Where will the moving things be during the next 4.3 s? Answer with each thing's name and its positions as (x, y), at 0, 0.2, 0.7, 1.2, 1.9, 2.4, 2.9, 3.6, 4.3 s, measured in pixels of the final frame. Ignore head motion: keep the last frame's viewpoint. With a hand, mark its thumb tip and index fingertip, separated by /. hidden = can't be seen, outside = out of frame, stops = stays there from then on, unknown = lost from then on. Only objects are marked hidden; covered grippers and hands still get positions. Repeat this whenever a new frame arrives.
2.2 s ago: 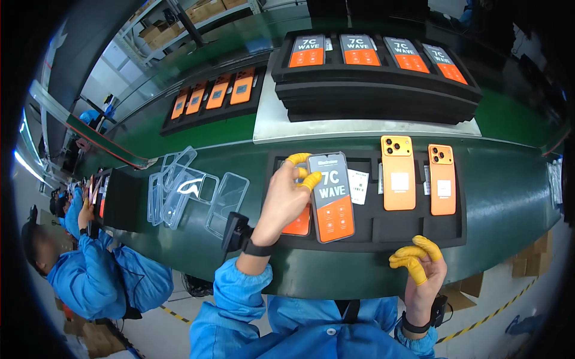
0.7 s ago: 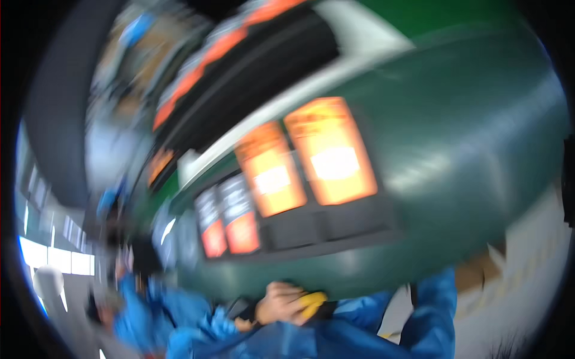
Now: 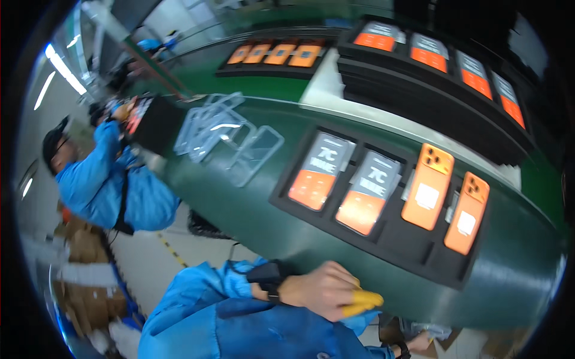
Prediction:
bunch of clear phone cases: (424, 329) (429, 345) outside (315, 81) (199, 127) stops
left hand: (365, 303)/(376, 297) (313, 272)/(322, 261) (312, 267)/(315, 263) (219, 189)/(207, 167) (166, 162)/(166, 156) (165, 180)/(160, 175) (280, 256)/(275, 239) (325, 257)/(329, 249) (347, 271)/(354, 269)
right hand: (428, 330)/(425, 337) (420, 351)/(425, 355) outside (286, 111)/(317, 77) (177, 124)/(183, 122) (250, 201)/(260, 199) (438, 351)/(438, 342) (406, 293)/(400, 301) (415, 302)/(413, 306)

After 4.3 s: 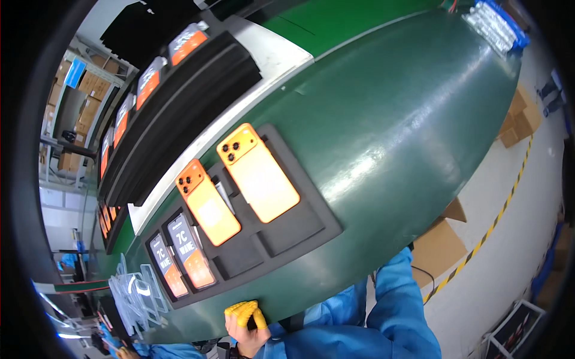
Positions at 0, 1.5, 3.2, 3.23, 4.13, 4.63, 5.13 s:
small bunch of clear phone cases: hidden hidden (486, 205) (482, 209) (342, 101) hidden hidden
clear phone case: hidden hidden hidden hidden hidden (352, 251) (276, 300)
left hand: (256, 309)/(254, 305) (252, 319)/(248, 315) (236, 289)/(223, 281) (234, 288)/(221, 280) (220, 303)/(214, 299) (242, 316)/(233, 293) (217, 316)/(218, 303)
right hand: (400, 213)/(403, 215) (475, 156)/(467, 155) (483, 221)/(500, 212) (479, 220)/(497, 210) (407, 146)/(370, 116) (311, 277)/(277, 250) (218, 235)/(214, 206)

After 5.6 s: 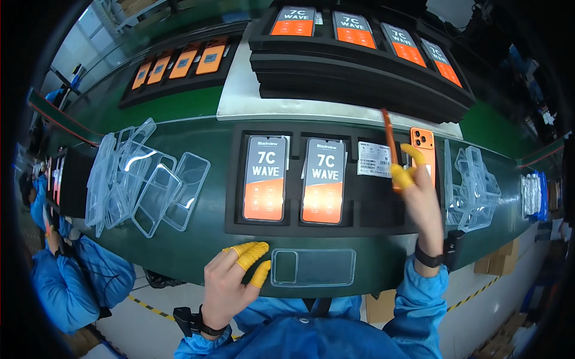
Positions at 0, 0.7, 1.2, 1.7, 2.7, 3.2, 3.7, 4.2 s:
orange smartphone with 7C WAVE screen film: (392, 151) (316, 282) (312, 274) (316, 269) (319, 271) (322, 273) (319, 267) (316, 272)
left hand: (268, 266)/(264, 249) (287, 294)/(295, 263) (289, 292)/(295, 255) (286, 294)/(281, 255) (279, 297)/(279, 276) (282, 271)/(277, 251) (297, 288)/(291, 246) (293, 290)/(291, 251)
right hand: (395, 172)/(405, 154) (372, 274)/(350, 269) (351, 296)/(365, 247) (354, 293)/(364, 247) (357, 294)/(363, 249) (354, 294)/(365, 253) (356, 286)/(366, 252) (360, 283)/(365, 246)

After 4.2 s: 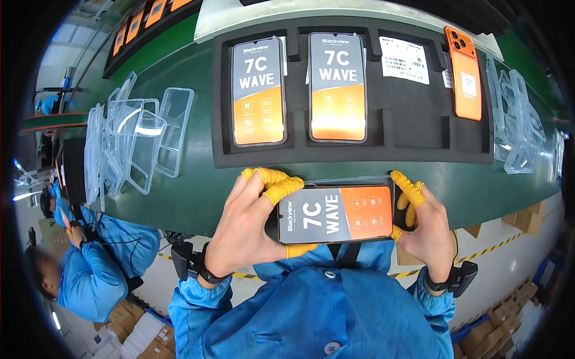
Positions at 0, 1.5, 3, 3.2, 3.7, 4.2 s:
orange smartphone with 7C WAVE screen film: (334, 214) (346, 211) (334, 188) (331, 172) (429, 116) (408, 85)
clear phone case: (334, 211) (346, 209) (335, 184) (331, 169) (429, 116) (407, 85)
left hand: (306, 237)/(299, 187) (306, 231)/(299, 183) (284, 208)/(278, 172) (283, 183)/(263, 144) (284, 183)/(234, 119) (215, 227)/(179, 182)
right hand: (391, 226)/(397, 178) (380, 230)/(398, 185) (377, 207)/(391, 175) (372, 212)/(390, 173) (434, 153)/(444, 122) (434, 109)/(438, 99)

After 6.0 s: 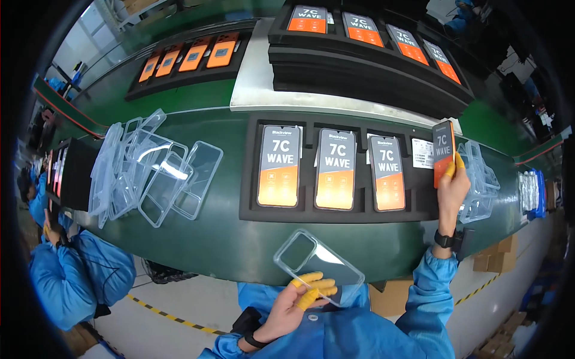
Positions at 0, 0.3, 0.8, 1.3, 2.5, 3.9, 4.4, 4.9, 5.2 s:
orange smartphone with 7C WAVE screen film: (444, 153) (458, 169) (328, 289) (315, 271) (320, 266) (328, 254) (325, 242) (327, 239) (334, 242)
clear phone case: (319, 267) (319, 260) (319, 260) (319, 260) (320, 267) (329, 256) (326, 242) (325, 240) (329, 243)
left hand: (314, 295)/(321, 274) (315, 302)/(323, 289) (311, 308)/(317, 270) (289, 291)/(303, 253) (286, 294)/(286, 260) (298, 289)/(282, 233) (282, 253)/(282, 233) (285, 280)/(278, 236) (289, 286)/(283, 233)
right hand: (449, 163)/(454, 154) (469, 185)/(467, 173) (346, 279)/(332, 271) (358, 294)/(364, 248) (365, 281)/(358, 253) (357, 290)/(371, 233) (351, 268)/(359, 231) (357, 255)/(362, 230) (358, 255)/(363, 229)

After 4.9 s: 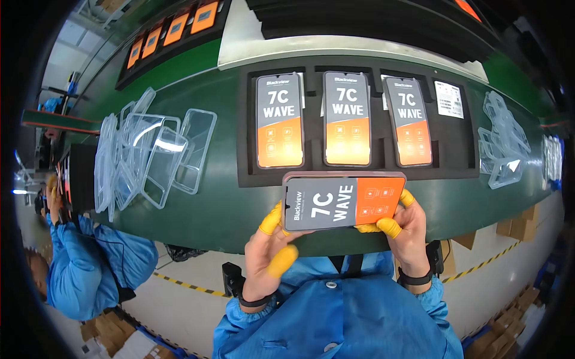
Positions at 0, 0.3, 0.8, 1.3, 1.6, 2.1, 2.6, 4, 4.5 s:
orange smartphone with 7C WAVE screen film: (343, 202) (349, 205) (348, 203) (334, 206) (338, 205) (421, 163) (461, 189) (399, 226) (434, 184)
clear phone case: (343, 200) (350, 203) (348, 201) (334, 206) (338, 205) (421, 163) (461, 189) (399, 226) (434, 184)
left hand: (294, 253)/(286, 200) (298, 261)/(290, 197) (316, 217)/(287, 191) (315, 200)/(287, 157) (331, 220)/(328, 190) (324, 236)/(306, 179) (326, 235)/(321, 199) (370, 278)/(319, 173) (367, 264)/(284, 161)
right hand: (379, 219)/(385, 189) (380, 219)/(386, 188) (379, 213)/(386, 186) (363, 226)/(356, 200) (367, 225)/(361, 203) (435, 191)/(446, 166) (465, 214)/(469, 206) (406, 246)/(405, 241) (455, 200)/(464, 181)

